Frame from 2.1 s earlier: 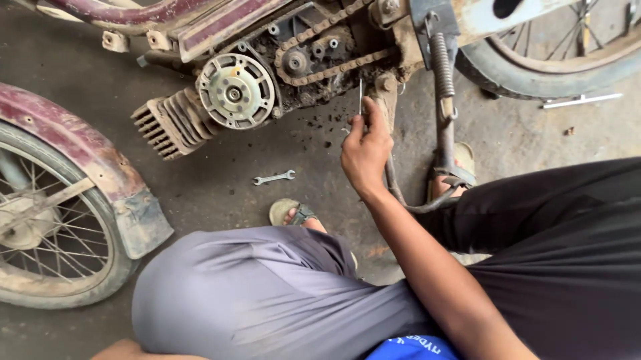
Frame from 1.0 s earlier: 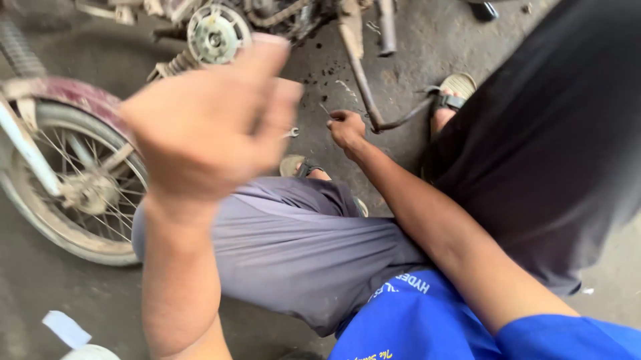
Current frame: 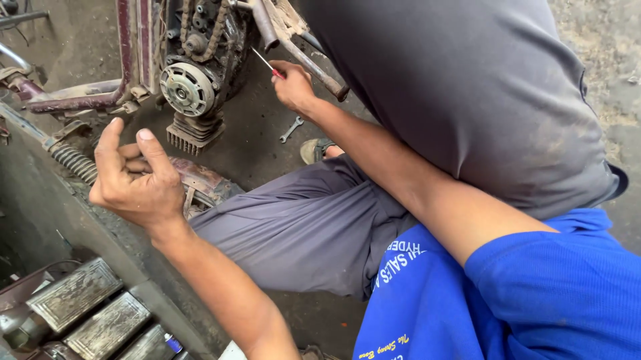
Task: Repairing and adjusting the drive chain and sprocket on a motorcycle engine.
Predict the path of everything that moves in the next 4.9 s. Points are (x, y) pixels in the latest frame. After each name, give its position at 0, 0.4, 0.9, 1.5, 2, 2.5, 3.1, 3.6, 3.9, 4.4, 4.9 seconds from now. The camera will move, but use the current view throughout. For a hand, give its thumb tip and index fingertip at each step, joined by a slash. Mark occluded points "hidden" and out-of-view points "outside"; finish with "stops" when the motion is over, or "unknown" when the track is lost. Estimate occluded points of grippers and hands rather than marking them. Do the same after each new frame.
red-handled screwdriver: (273, 70) (257, 91) (253, 85) (254, 104) (261, 62) (280, 52) (256, 72) (267, 55) (288, 76) (270, 82) (253, 88)
left hand: (143, 135)/(122, 122) (143, 128)/(122, 116) (140, 127)/(118, 115) (142, 127)/(116, 112) (143, 129)/(116, 117) (152, 133)/(125, 121) (154, 128)/(119, 117) (156, 128)/(122, 117) (152, 129)/(120, 119) (163, 128)/(127, 120) (154, 128)/(123, 120)
right hand: (274, 77)/(269, 62) (265, 96)/(256, 86) (263, 90)/(252, 81) (268, 108)/(256, 99) (265, 83)/(263, 61) (280, 59)/(282, 52) (267, 88)/(257, 69) (281, 78)/(269, 50) (293, 83)/(294, 75) (293, 45)/(291, 39) (269, 106)/(252, 91)

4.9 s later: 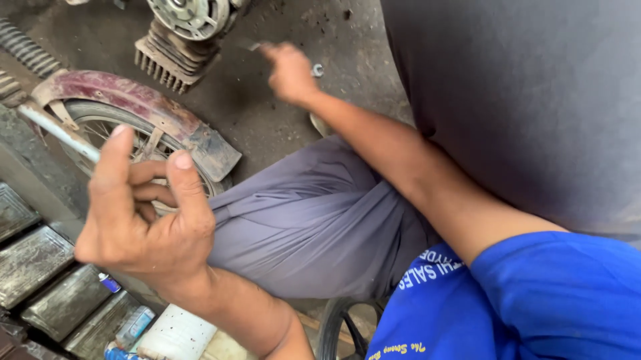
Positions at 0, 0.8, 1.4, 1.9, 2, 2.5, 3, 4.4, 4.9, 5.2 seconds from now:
red-handled screwdriver: (262, 47) (268, 72) (284, 52) (300, 21) (304, 14) (284, 117) (266, 107) outside outside outside
left hand: (174, 148)/(129, 136) (179, 150)/(129, 138) (183, 163)/(140, 140) (198, 153)/(146, 140) (195, 159)/(145, 145) (189, 161)/(143, 148) (192, 181)/(140, 171) (265, 235)/(207, 185) (365, 196)/(341, 174) (404, 158)/(386, 142)
right hand: (280, 73)/(261, 50) (291, 67)/(272, 44) (300, 76)/(290, 53) (321, 35)/(316, 5) (310, 48)/(303, 14) (303, 129)/(303, 125) (297, 113)/(276, 99) (340, 2)/outside outside outside

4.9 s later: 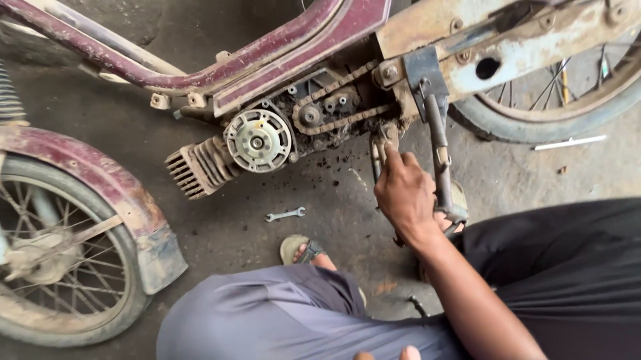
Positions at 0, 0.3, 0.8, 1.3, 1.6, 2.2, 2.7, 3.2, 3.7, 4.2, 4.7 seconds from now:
red-handled screwdriver: (387, 143) (377, 119) (368, 127) (365, 125) (364, 129) (365, 141) (367, 121) (351, 132) (353, 131) (359, 131) (361, 132)
left hand: (400, 331)/(394, 313) (398, 297)/(390, 282) (361, 299)/(355, 289) (358, 289)/(354, 282) (396, 244)/(392, 240) (405, 228)/(405, 227) (375, 251)/(371, 251) (336, 257)/(316, 204) (318, 196)/(293, 180) (314, 191)/(287, 174) (306, 186)/(279, 172)
right hand: (387, 163)/(388, 142) (379, 148)/(380, 118) (370, 153)/(370, 127) (365, 146)/(368, 126) (366, 158)/(367, 129) (368, 172)/(368, 142) (373, 145)/(370, 123) (359, 145)/(353, 133) (361, 151)/(354, 130) (366, 142)/(361, 132) (364, 138)/(361, 129)

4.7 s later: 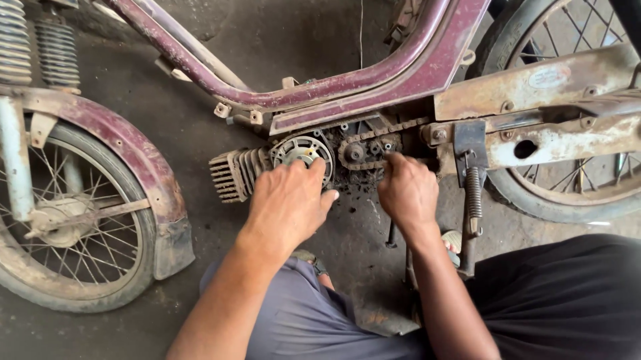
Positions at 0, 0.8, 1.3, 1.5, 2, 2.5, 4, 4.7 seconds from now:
red-handled screwdriver: (388, 155) (413, 147) (415, 144) (409, 144) (413, 141) (426, 146) (403, 152) (410, 158)
left hand: (334, 193)/(312, 175) (322, 177)/(302, 163) (313, 177)/(293, 164) (308, 178)/(287, 166) (309, 177)/(287, 162) (306, 174)/(287, 156) (305, 176)/(292, 145) (306, 174)/(293, 146)
right hand: (389, 161)/(387, 153) (418, 147)/(416, 149) (429, 140)/(433, 146) (418, 150)/(407, 144) (435, 142)/(411, 137) (459, 150)/(434, 143) (418, 144)/(402, 156) (442, 158)/(411, 154)

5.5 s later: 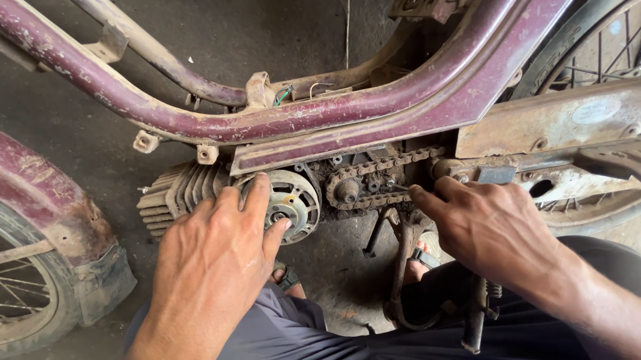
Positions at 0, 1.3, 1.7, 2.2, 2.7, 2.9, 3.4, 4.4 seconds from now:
red-handled screwdriver: (409, 189) (424, 173) (388, 191) (407, 192) (387, 186) (400, 184) (399, 182) (387, 198)
left hand: (283, 225)/(260, 176) (280, 226)/(257, 172) (282, 219)/(264, 162) (285, 215)/(264, 163) (287, 218)/(267, 168) (271, 216)/(253, 165) (266, 216)/(248, 168) (269, 213)/(242, 175)
right hand: (452, 202)/(410, 183) (432, 175)/(415, 172) (428, 216)/(388, 178) (451, 208)/(410, 182) (413, 216)/(383, 180) (445, 208)/(401, 174) (430, 186)/(401, 175) (413, 206)/(384, 187)

